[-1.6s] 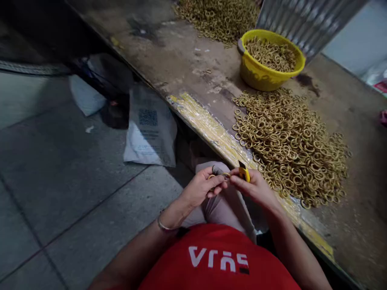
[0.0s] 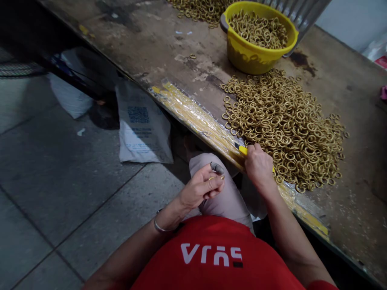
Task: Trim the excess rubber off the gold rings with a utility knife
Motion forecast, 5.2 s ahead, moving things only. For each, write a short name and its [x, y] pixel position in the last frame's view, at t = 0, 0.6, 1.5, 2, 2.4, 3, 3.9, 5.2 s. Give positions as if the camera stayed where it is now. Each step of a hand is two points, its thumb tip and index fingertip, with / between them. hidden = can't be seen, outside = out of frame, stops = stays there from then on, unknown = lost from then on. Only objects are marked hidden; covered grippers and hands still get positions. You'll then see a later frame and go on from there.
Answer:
yellow utility knife: [243, 150] [241, 164] [233, 179] [228, 180] [238, 160] [237, 176] [233, 176] [265, 166]
bunch of gold rings: [213, 180] [207, 178] [208, 180] [206, 181] [208, 189] [206, 186] [190, 189] [225, 200]
gold ring: hidden [224, 166] [220, 172] [219, 173] [222, 184] hidden hidden hidden
gold ring: hidden hidden hidden hidden hidden [219, 182] [216, 180] [239, 198]
left hand: [225, 178]/[219, 177] [220, 176]/[218, 172] [223, 177]/[219, 180] [221, 179]/[215, 184] [220, 189]/[216, 192] [214, 181]/[212, 180] [192, 185]/[208, 177] [237, 209]/[232, 214]
right hand: [252, 154]/[249, 154] [228, 161]/[230, 166] [235, 182]/[228, 179] [233, 180]/[230, 179] [246, 166]/[243, 167] [219, 187]/[223, 187] [219, 177]/[224, 184] [264, 168]/[261, 170]

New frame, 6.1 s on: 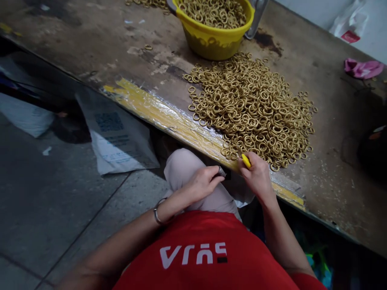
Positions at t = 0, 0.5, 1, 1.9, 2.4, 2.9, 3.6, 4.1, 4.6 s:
yellow utility knife: [246, 161] [258, 173] [265, 180] [226, 177] [216, 176] [232, 156] [230, 164] [217, 174] [231, 160]
gold ring: hidden [243, 166] [246, 175] [212, 171] [201, 168] [200, 163] hidden hidden hidden
bunch of gold rings: hidden hidden hidden hidden hidden hidden [204, 166] [191, 172] [189, 166]
left hand: [223, 178]/[217, 183] [237, 179]/[237, 173] unknown
right hand: [242, 161]/[240, 162] [247, 169]/[246, 173] [248, 177]/[247, 172] [222, 175]/[214, 170] [223, 173]/[216, 171] [237, 158]/[235, 159] [211, 163]/[211, 167] [223, 171]/[215, 170] [228, 158]/[229, 160]

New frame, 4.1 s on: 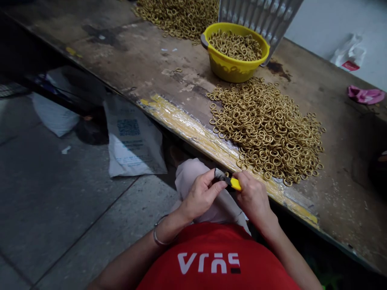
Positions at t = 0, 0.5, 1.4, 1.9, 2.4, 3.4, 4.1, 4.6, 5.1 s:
yellow utility knife: [235, 184] [247, 171] [241, 182] [224, 180] [237, 160] [235, 176] [238, 161] [236, 154] [225, 188]
bunch of gold rings: [216, 180] [215, 174] [221, 180] [203, 182] [201, 187] [204, 183] [207, 189] [202, 187] [198, 187]
left hand: [227, 183]/[225, 186] [216, 172]/[213, 176] [225, 182]/[224, 185] [220, 188]/[219, 191] [213, 175]/[212, 180] [218, 180]/[214, 184] [222, 190]/[215, 196] [216, 187]/[214, 190] [213, 186]/[208, 191]
right hand: [240, 182]/[233, 180] [244, 169]/[244, 171] [227, 180]/[224, 185] [234, 176]/[230, 177] [240, 164]/[238, 166] [221, 177]/[223, 185] [243, 166]/[241, 162] [241, 161]/[241, 159] [229, 188]/[225, 185]

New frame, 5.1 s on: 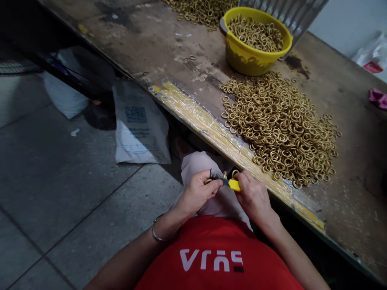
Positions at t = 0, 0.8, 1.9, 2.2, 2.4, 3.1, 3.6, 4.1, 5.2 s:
yellow utility knife: [233, 184] [229, 162] [237, 177] [226, 184] [225, 184] [227, 132] [226, 167] [223, 177] [229, 156]
bunch of gold rings: [209, 181] [214, 203] [204, 187] [199, 182] [200, 183] [203, 178] [197, 187] [199, 179] [195, 177]
left hand: [224, 181]/[217, 185] [228, 203]/[220, 208] [216, 178]/[213, 185] [217, 180]/[212, 185] [217, 182]/[213, 188] [211, 176]/[209, 177] [209, 172]/[209, 175] [212, 177]/[210, 180] [210, 174]/[208, 172]
right hand: [238, 184]/[233, 182] [238, 166]/[235, 165] [221, 178]/[221, 184] [229, 183]/[222, 180] [229, 182]/[224, 181] [235, 135]/[232, 136] [215, 172]/[217, 178] [228, 179]/[222, 176] [213, 157]/[221, 166]

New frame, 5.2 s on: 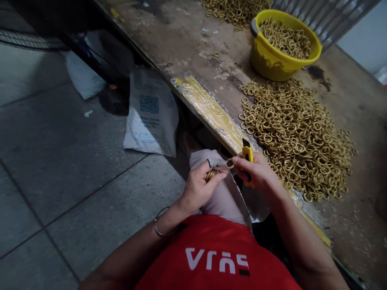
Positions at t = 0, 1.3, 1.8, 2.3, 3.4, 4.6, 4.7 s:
yellow utility knife: [248, 159] [249, 138] [241, 159] [245, 174] [240, 133] [233, 179] [234, 178]
bunch of gold rings: [210, 175] [217, 178] [204, 168] [212, 185] [215, 183] [207, 177] [208, 178]
gold ring: [230, 164] [227, 175] hidden hidden hidden hidden hidden
left hand: [226, 174]/[224, 172] [231, 180]/[223, 185] [216, 162]/[212, 167] [227, 183]/[223, 184] [233, 189]/[226, 195] [227, 178]/[218, 184] [225, 179]/[217, 186]
right hand: [232, 158]/[237, 167] [253, 142]/[251, 141] [232, 164]/[234, 169] [231, 179]/[234, 185] [245, 138]/[244, 136] [239, 181]/[231, 176] [239, 179]/[233, 177]

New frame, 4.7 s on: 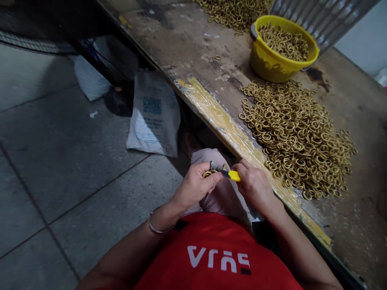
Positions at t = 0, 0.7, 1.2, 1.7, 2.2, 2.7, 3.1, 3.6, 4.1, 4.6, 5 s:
yellow utility knife: [233, 175] [240, 122] [242, 127] [242, 164] [231, 178] [234, 160] [238, 125] [250, 137] [246, 163] [234, 176] [236, 151]
gold ring: hidden hidden [234, 130] [225, 165] [221, 167] [236, 194] [226, 177] hidden hidden hidden hidden
gold ring: hidden hidden hidden hidden hidden hidden hidden [227, 145] [225, 167] [226, 169] [237, 193]
left hand: [225, 174]/[217, 181] [259, 203]/[257, 192] [232, 163]/[228, 161] [227, 172]/[222, 169] [222, 174]/[224, 175] [232, 193]/[228, 199] [229, 183]/[222, 181] [217, 161]/[214, 166] [229, 171]/[225, 175] [227, 175]/[224, 177] [230, 190]/[227, 195]
right hand: [239, 175]/[233, 174] [247, 127]/[244, 125] [233, 134]/[233, 137] [227, 163]/[229, 169] [236, 181]/[229, 176] [241, 163]/[238, 163] [244, 129]/[243, 128] [236, 140]/[235, 147] [229, 163]/[225, 169] [240, 175]/[234, 173] [242, 158]/[238, 160]

